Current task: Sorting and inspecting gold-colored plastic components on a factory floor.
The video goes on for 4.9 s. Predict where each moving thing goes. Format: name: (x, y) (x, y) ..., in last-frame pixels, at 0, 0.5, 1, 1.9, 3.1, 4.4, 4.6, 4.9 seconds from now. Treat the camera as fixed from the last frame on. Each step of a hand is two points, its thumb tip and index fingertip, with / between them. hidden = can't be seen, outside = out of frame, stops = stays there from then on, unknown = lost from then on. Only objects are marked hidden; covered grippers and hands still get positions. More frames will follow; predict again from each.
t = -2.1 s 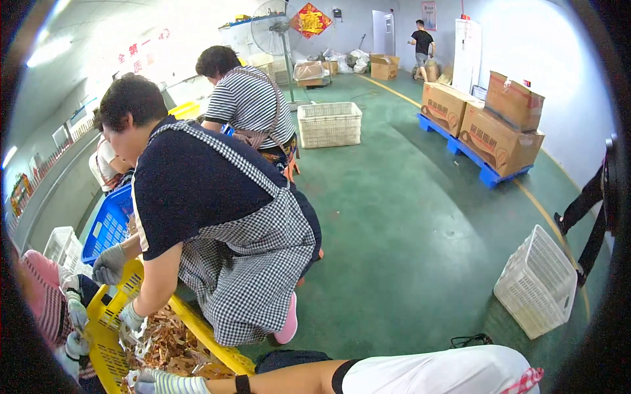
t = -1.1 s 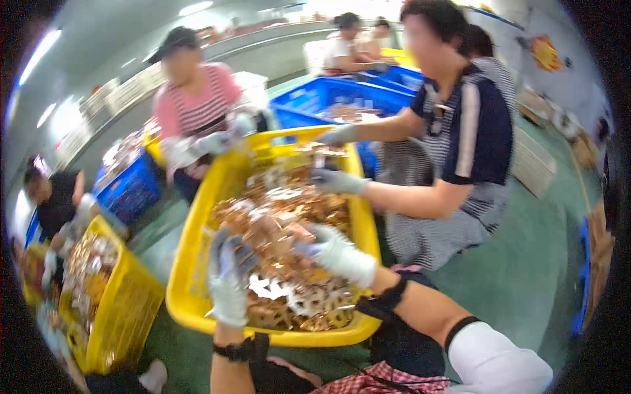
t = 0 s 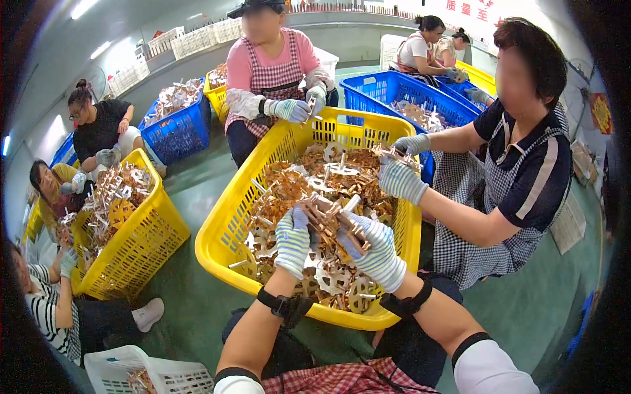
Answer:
gold spoked plastic disc: (330, 222) (340, 221) (329, 216) (341, 218) (331, 231) (345, 200) (337, 205) (330, 214)
left hand: (300, 207)/(308, 218) (300, 205)/(311, 212) (291, 206)/(295, 216) (314, 205)/(319, 213) (308, 202)/(309, 208) (324, 217)/(328, 216) (311, 206)/(307, 206) (301, 203)/(300, 213)
right hand: (344, 234)/(342, 212) (350, 231)/(346, 213) (338, 231)/(334, 225) (341, 229)/(338, 229) (331, 243)/(332, 222) (348, 220)/(345, 209) (350, 223)/(347, 222) (341, 233)/(337, 228)

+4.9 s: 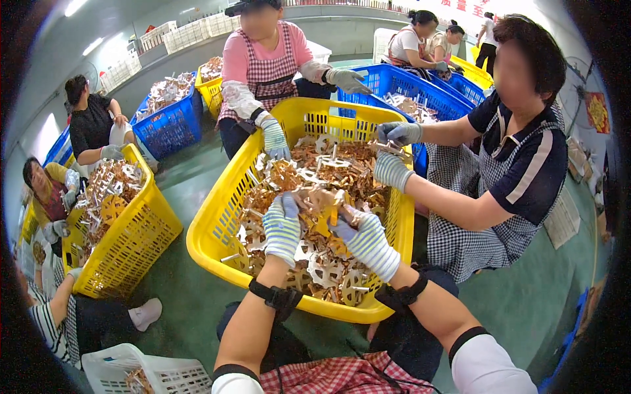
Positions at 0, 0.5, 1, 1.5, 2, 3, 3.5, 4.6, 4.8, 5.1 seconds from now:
gold spoked plastic disc: (320, 205) (319, 215) (320, 217) (332, 212) (326, 223) (333, 214) (102, 343) hidden hidden hidden
gold spoked plastic disc: hidden hidden hidden hidden hidden hidden hidden hidden (283, 182) (282, 204)
left hand: (291, 194)/(290, 205) (292, 191)/(292, 201) (294, 193)/(294, 203) (293, 194)/(300, 201) (313, 196)/(305, 204) (295, 205)/(286, 196) (117, 341)/(114, 334) (205, 199)/(210, 198) (204, 197)/(208, 197) (224, 196)/(227, 199)
right hand: (333, 224)/(328, 218) (330, 236)/(325, 225) (320, 241)/(317, 238) (336, 215)/(329, 216) (323, 243)/(319, 242) (351, 214)/(340, 210) (363, 186)/(347, 187) (280, 221)/(273, 209) (279, 211)/(276, 206) (296, 199)/(298, 194)

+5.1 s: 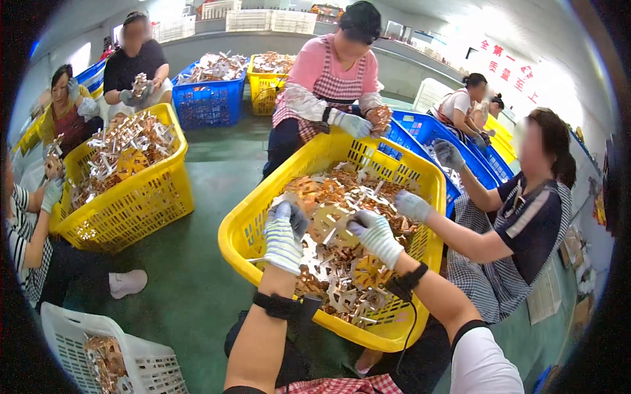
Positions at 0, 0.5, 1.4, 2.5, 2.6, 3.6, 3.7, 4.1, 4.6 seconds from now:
gold spoked plastic disc: (333, 225) (361, 237) (367, 277) (374, 266) (372, 266) (361, 262) (322, 243) (369, 256) (370, 263)
left hand: (286, 202)/(288, 206) (356, 260)/(358, 247) (367, 291)/(372, 274) (361, 264)/(382, 240) (360, 265)/(379, 240) (349, 256)/(360, 241) (330, 246)/(331, 242) (350, 259)/(357, 244) (357, 264)/(382, 234)
right hand: (349, 224)/(350, 220) (382, 270)/(387, 257) (394, 259)/(390, 240) (391, 247)/(387, 253) (392, 247)/(387, 255) (387, 258)/(386, 256) (395, 255)/(391, 257) (397, 237)/(388, 248) (390, 242)/(388, 254)

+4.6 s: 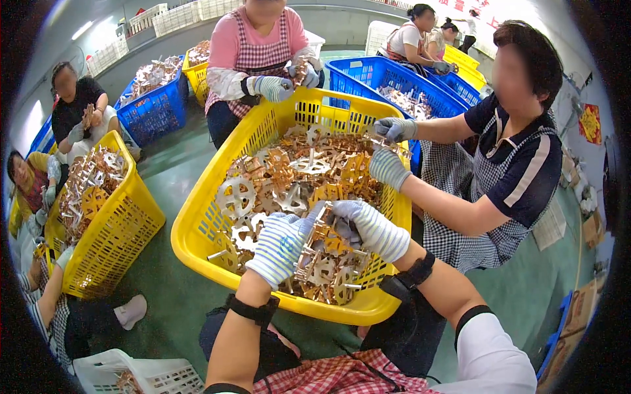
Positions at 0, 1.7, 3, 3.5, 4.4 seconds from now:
gold spoked plastic disc: (315, 234) (291, 227) (316, 234) stops
left hand: (304, 237)/(318, 199) (282, 238)/(281, 224) (310, 256)/(314, 230) (323, 245)/(321, 222) (320, 249)/(314, 226)
right hand: (333, 206)/(336, 220) (342, 215)/(339, 186) (340, 212)/(342, 218) (341, 219)/(344, 225) (335, 202)/(329, 209)

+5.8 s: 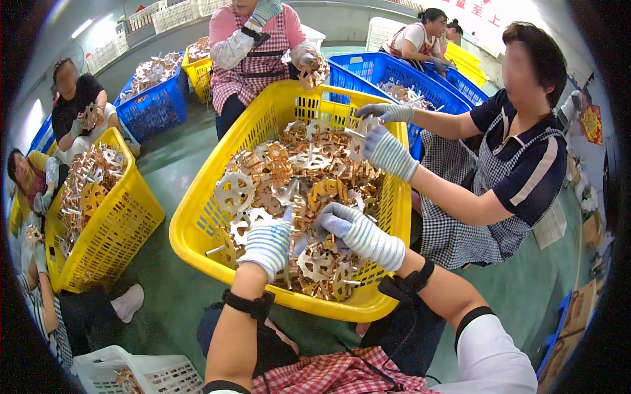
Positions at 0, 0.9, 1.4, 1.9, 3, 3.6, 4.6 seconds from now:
gold spoked plastic disc: (298, 232) (164, 221) hidden hidden hidden hidden hidden
gold spoked plastic disc: hidden hidden hidden hidden (306, 209) (309, 228) (316, 229)
left hand: (295, 242)/(285, 207) (154, 231)/(159, 223) (80, 357)/(84, 345) (179, 204)/(189, 200) (273, 210)/(272, 195) (312, 243)/(305, 221) (286, 246)/(292, 210)
right hand: (326, 217)/(319, 225) (339, 242)/(333, 226) (325, 249)/(322, 242) (298, 257)/(297, 246) (341, 200)/(335, 195) (341, 207)/(331, 197) (332, 207)/(324, 210)

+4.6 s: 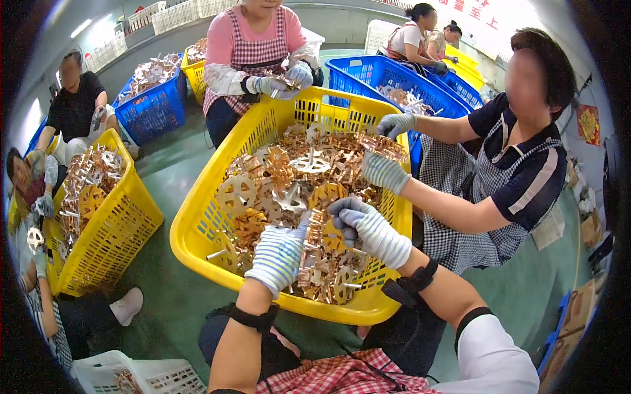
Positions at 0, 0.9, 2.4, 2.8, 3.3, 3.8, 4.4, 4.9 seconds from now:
gold spoked plastic disc: (315, 234) (310, 247) (300, 256) (318, 251) (316, 253) (316, 254) (278, 250) (310, 257)
left hand: (286, 252)/(291, 216) (295, 255)/(305, 220) (294, 255)/(289, 229) (300, 254)/(309, 222) (298, 258)/(306, 238) (297, 252)/(302, 241) (271, 248)/(272, 234) (294, 249)/(302, 223)
right hand: (331, 213)/(324, 216) (319, 230)/(317, 231) (303, 265)/(303, 262) (335, 215)/(333, 226) (332, 212)/(336, 208) (325, 221)/(334, 232) (336, 223)/(335, 232) (317, 240)/(319, 245)

